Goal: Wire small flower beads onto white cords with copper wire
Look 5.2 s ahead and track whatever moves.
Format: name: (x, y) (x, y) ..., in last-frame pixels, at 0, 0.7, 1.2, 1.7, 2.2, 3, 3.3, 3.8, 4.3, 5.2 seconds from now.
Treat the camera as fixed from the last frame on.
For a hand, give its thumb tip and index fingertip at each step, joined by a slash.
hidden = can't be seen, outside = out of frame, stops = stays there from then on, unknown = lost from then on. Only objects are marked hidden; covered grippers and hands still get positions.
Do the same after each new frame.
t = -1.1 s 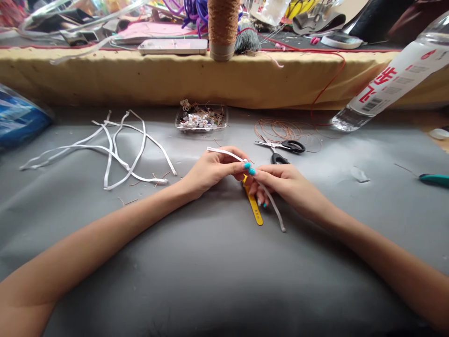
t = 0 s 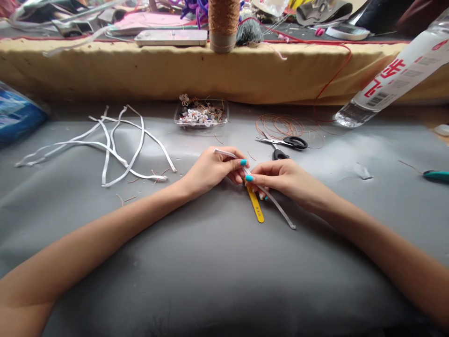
white cord: (249, 175) (248, 169) (261, 160) (256, 166) (248, 169) (246, 163) (247, 163) (254, 163) (252, 173) (259, 174)
left hand: (259, 163)/(248, 167) (256, 156)/(248, 161) (243, 162)/(258, 154) (255, 180)/(261, 184) (252, 164)/(254, 163) (255, 157)/(249, 157) (244, 153)/(250, 114) (256, 167)/(255, 169) (257, 169)/(261, 172) (255, 161)/(255, 163)
right hand: (246, 178)/(249, 188) (245, 174)/(248, 186) (258, 162)/(253, 172) (255, 167)/(261, 185) (248, 177)/(252, 190) (247, 173)/(248, 188) (254, 170)/(263, 186) (258, 164)/(248, 164) (259, 162)/(245, 157) (257, 160)/(254, 176)

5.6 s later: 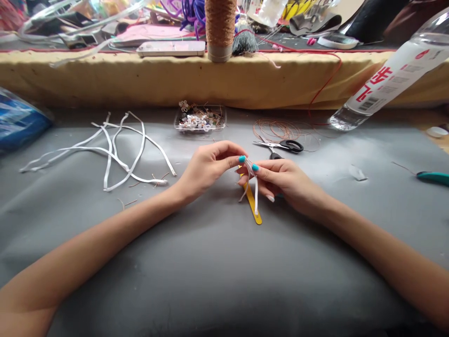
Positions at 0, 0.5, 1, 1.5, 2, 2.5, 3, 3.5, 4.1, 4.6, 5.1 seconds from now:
white cord: (253, 178) (256, 179) (258, 181) (260, 182) (259, 178) (253, 187) (247, 204) (255, 223) (257, 218) (255, 213) (254, 212)
short piece of copper wire: hidden hidden hidden hidden hidden hidden hidden hidden (268, 99) (261, 67) (262, 93)
loose coil of copper wire: (274, 130) (274, 130) (274, 130) (274, 130) (274, 130) (274, 130) (274, 130) (284, 130) (273, 109) (270, 82) (272, 99)
left hand: (247, 158)/(247, 158) (249, 162)/(253, 161) (247, 165)/(253, 164) (243, 162)/(250, 163) (245, 159)/(249, 158) (242, 164)/(237, 173) (241, 140)/(241, 150) (274, 138)/(267, 141) (261, 90)/(261, 90) (257, 44)/(259, 42) (251, 92)/(256, 93)
right hand: (250, 168)/(237, 176) (251, 168)/(244, 184) (251, 169)/(246, 185) (254, 174)/(250, 186) (250, 170)/(249, 181) (245, 179)/(247, 189) (239, 198)/(239, 210) (248, 220)/(243, 232) (249, 215)/(242, 226) (247, 209)/(244, 222) (246, 210)/(242, 222)

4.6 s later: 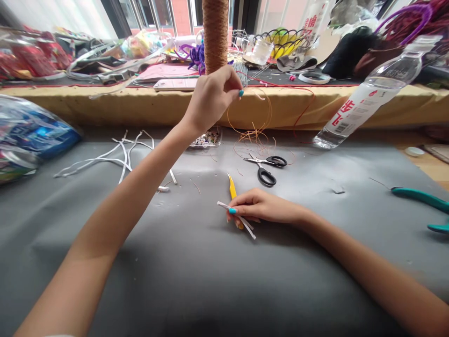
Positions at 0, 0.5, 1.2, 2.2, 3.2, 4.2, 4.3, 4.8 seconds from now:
white cord: (237, 215) (236, 215) (235, 200) (246, 180) (244, 180) (244, 186) (244, 186) (243, 182)
short piece of copper wire: (242, 105) (245, 121) (233, 97) (223, 186) (218, 186) (230, 202) (230, 201) (229, 198)
loose coil of copper wire: (250, 114) (254, 125) (249, 148) stops
left hand: (238, 91)/(239, 90) (237, 121)/(241, 121) (242, 79)/(254, 74) (224, 163)/(223, 161) (231, 173)/(233, 176) (236, 174)/(238, 173) (235, 174)/(236, 175) (231, 171)/(231, 173)
right hand: (230, 212)/(229, 223) (229, 212)/(227, 223) (231, 194)/(227, 205) (241, 173)/(233, 170) (239, 173)/(232, 173) (236, 176)/(233, 187) (236, 177)/(235, 189) (237, 177)/(238, 185)

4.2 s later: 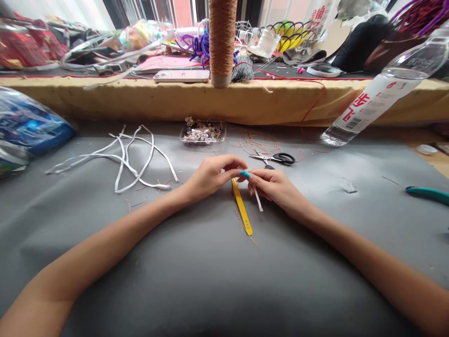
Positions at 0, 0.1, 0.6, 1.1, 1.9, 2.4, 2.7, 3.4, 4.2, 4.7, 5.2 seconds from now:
short piece of copper wire: (237, 201) (237, 201) (237, 197) (238, 181) (238, 178) (236, 186) (235, 196) (232, 202) (253, 176) (249, 175) (256, 171)
left hand: (244, 172)/(246, 170) (243, 171)/(244, 172) (239, 168)/(239, 170) (241, 166)/(240, 168) (240, 167)/(242, 163) (241, 167)/(241, 169) (248, 173)/(245, 173) (246, 174)/(246, 174) (248, 185)/(246, 184) (243, 176)/(244, 177) (245, 183)/(251, 185)
right hand: (244, 174)/(240, 185) (245, 175)/(243, 188) (246, 175)/(246, 183) (247, 173)/(244, 175) (247, 172)/(246, 180) (246, 174)/(240, 178) (245, 174)/(246, 187) (250, 166)/(253, 183) (255, 173)/(262, 186) (251, 175)/(258, 188) (261, 164)/(265, 179)

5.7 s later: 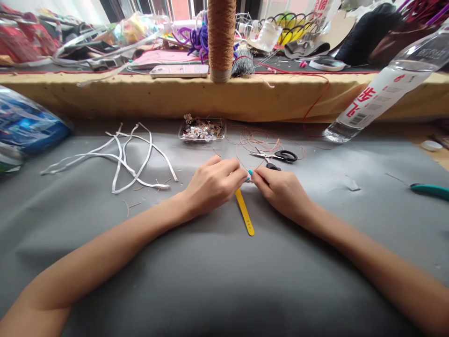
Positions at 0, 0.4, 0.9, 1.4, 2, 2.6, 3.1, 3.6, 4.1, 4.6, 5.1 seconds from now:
white cord: (249, 180) (252, 176) (251, 181) (252, 177) (257, 188) (267, 195) (242, 168) (244, 162) (256, 202) (244, 158) (253, 174)
short piece of copper wire: (252, 172) (265, 163) (261, 165) (263, 172) (254, 184) (261, 181) (240, 177) (240, 177) (250, 176) (249, 169) (243, 181)
left hand: (246, 178)/(240, 180) (245, 182)/(250, 185) (249, 182)/(254, 186) (249, 181)/(250, 181) (249, 190)/(256, 195) (254, 195)/(256, 203) (228, 163)/(230, 173) (232, 163)/(231, 175) (246, 189)/(248, 193) (248, 162)/(248, 173) (237, 173)/(243, 177)
right hand: (253, 175)/(262, 187) (263, 165)/(266, 181) (259, 171)/(263, 184) (261, 174)/(256, 180) (255, 180)/(257, 189) (258, 171)/(259, 175) (251, 185)/(255, 193) (251, 185)/(251, 187) (256, 174)/(253, 182) (253, 168)/(253, 183) (244, 192)/(255, 197)

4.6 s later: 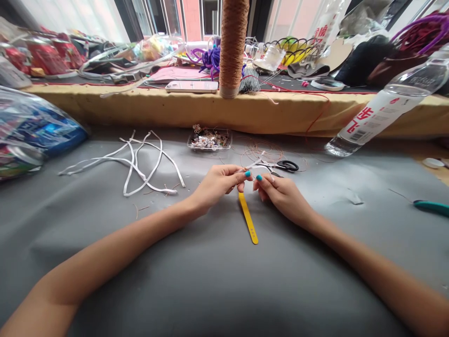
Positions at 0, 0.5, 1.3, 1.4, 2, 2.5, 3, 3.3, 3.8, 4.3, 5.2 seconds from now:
white cord: (250, 168) (257, 183) (258, 190) (257, 191) (255, 196) (251, 182) (251, 185) (253, 187) (253, 184) (255, 185) (257, 198)
short piece of copper wire: (255, 179) (248, 190) (257, 195) (258, 192) (257, 186) (251, 177) hidden hidden hidden hidden (250, 180)
left hand: (254, 172)/(253, 182) (242, 182)/(247, 186) (244, 189)/(250, 193) (246, 188)/(249, 191) (251, 196)/(255, 194) (249, 181)/(247, 184) (247, 184)/(252, 187) (251, 188)/(253, 190) (250, 184)/(251, 185) (249, 179)/(250, 183) (250, 189)/(248, 196)
right hand: (258, 177)/(257, 192) (249, 200)/(259, 206) (261, 195)/(254, 195) (264, 190)/(256, 192) (254, 185)/(259, 201) (255, 184)/(249, 188) (256, 185)/(259, 195) (255, 185)/(266, 197) (254, 185)/(251, 193) (256, 179)/(257, 190) (254, 188)/(251, 188)

